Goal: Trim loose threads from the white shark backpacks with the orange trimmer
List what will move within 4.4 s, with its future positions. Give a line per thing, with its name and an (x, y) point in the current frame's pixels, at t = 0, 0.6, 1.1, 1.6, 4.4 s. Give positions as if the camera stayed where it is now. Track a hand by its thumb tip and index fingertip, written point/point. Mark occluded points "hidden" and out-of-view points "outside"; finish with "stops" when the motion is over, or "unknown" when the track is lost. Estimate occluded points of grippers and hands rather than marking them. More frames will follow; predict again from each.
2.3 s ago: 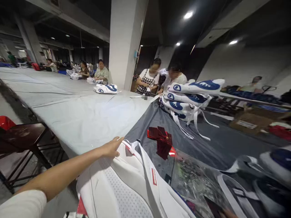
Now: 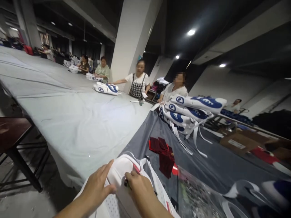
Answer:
white shark backpack: (127, 197) (124, 200) (106, 180) outside outside
green pen-shaped tool: (127, 182) (127, 171) (123, 173) (120, 175) (210, 184)
left hand: (111, 182)/(113, 158) (118, 191)/(115, 160) (119, 186)/(115, 156) (113, 183)/(112, 159) unknown
right hand: (129, 181)/(126, 179) (120, 171)/(119, 173) unknown

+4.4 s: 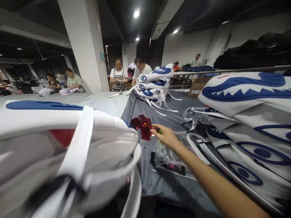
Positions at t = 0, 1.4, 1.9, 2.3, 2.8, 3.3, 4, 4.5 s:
white shark backpack: hidden (126, 188) (123, 185) (123, 183) (124, 181) (125, 180) (124, 180) (120, 177)
green pen-shaped tool: (158, 130) (158, 182) (170, 201) (168, 200) (169, 202) (169, 202) (153, 156) (156, 161)
right hand: (152, 130)/(150, 126) (158, 184)/(157, 177) (170, 200)/(166, 197) (170, 199)/(167, 197) (170, 197)/(168, 195) (170, 197)/(167, 195) (144, 152)/(143, 147) (145, 155)/(146, 155)

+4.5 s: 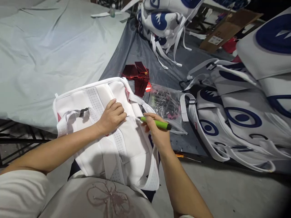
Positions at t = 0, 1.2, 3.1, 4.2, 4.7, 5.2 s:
white shark backpack: (107, 133) (103, 130) outside (117, 156) (116, 149) (113, 146)
green pen-shaped tool: (156, 123) (146, 108) outside (135, 136) (130, 127) (129, 124)
left hand: (126, 118)/(124, 119) (127, 118)/(124, 117) (124, 191)/(120, 173) (119, 120)/(131, 93) (119, 116)/(131, 93) (117, 114)/(126, 91)
right hand: (145, 116)/(143, 115) (132, 109)/(133, 114) outside (123, 132)/(124, 126) (123, 128)/(119, 123) (124, 124)/(120, 121)

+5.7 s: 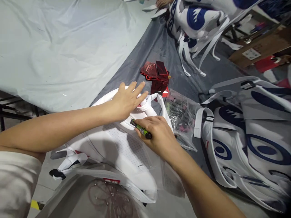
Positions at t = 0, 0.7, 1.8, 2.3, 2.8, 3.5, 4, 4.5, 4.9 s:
white shark backpack: (121, 148) (121, 146) (129, 159) (130, 158) (129, 156) (130, 154) (130, 151) (126, 152) (126, 151)
green pen-shaped tool: (141, 129) (139, 127) (133, 129) (130, 128) (126, 124) (125, 122) (133, 123) (126, 122) (129, 123)
left hand: (133, 114)/(149, 93) (134, 112)/(148, 92) (117, 115)/(141, 88) (114, 111)/(135, 90) (109, 113)/(127, 84) (109, 110)/(128, 82) (111, 106)/(127, 84) (113, 107)/(133, 82) (113, 104)/(132, 81)
right hand: (135, 128)/(131, 124) (133, 127)/(130, 123) (128, 129)/(126, 123) (125, 127)/(124, 120) (121, 123)/(120, 117) (119, 120)/(119, 115) (125, 120)/(125, 114) (121, 121)/(119, 115) (124, 122)/(122, 116)

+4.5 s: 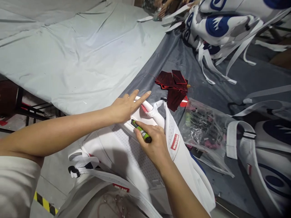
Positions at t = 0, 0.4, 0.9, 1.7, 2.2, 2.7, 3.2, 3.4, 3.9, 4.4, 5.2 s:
white shark backpack: (141, 163) (141, 162) (139, 161) (135, 155) (137, 154) (138, 154) (139, 154) (141, 154) (142, 153) (144, 149) (141, 149)
green pen-shaped tool: (141, 131) (144, 133) (184, 127) (155, 102) (156, 103) (157, 103) (145, 94) (137, 92) (137, 92) (136, 94) (164, 112)
left hand: (128, 115)/(149, 92) (128, 113)/(148, 91) (126, 114)/(145, 91) (129, 113)/(145, 91) (136, 120)/(153, 94) (132, 115)/(151, 94) (129, 112)/(146, 95) (130, 112)/(143, 94) (124, 111)/(131, 91) (128, 114)/(134, 91) (124, 112)/(132, 90)
right hand: (136, 130)/(134, 123) (139, 131)/(137, 124) (164, 125)/(170, 110) (138, 122)/(148, 101) (140, 119)/(149, 101) (148, 123)/(150, 101) (132, 115)/(139, 93) (127, 112)/(130, 89) (130, 110)/(131, 91) (130, 110)/(132, 91) (156, 116)/(154, 101)

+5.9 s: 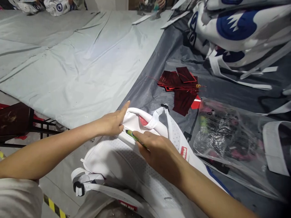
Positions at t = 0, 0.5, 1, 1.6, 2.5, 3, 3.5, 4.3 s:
white shark backpack: (145, 173) (146, 175) (143, 175) (142, 175) (136, 166) (133, 167) (136, 172) (140, 178)
green pen-shaped tool: (135, 138) (129, 133) (131, 134) (131, 136) (127, 132) (126, 133) (128, 132) hidden
left hand: (122, 126)/(128, 102) (121, 126)/(129, 102) (122, 125)/(128, 102) (123, 128)/(128, 101) (124, 120)/(125, 102) (124, 120)/(124, 102) unknown
right hand: (140, 141)/(132, 139) (141, 141)/(131, 136) (144, 143)/(132, 138) (139, 143)/(133, 137) (132, 141)/(129, 139) (132, 140)/(127, 137) (130, 138)/(126, 129) (222, 164)/(229, 166)

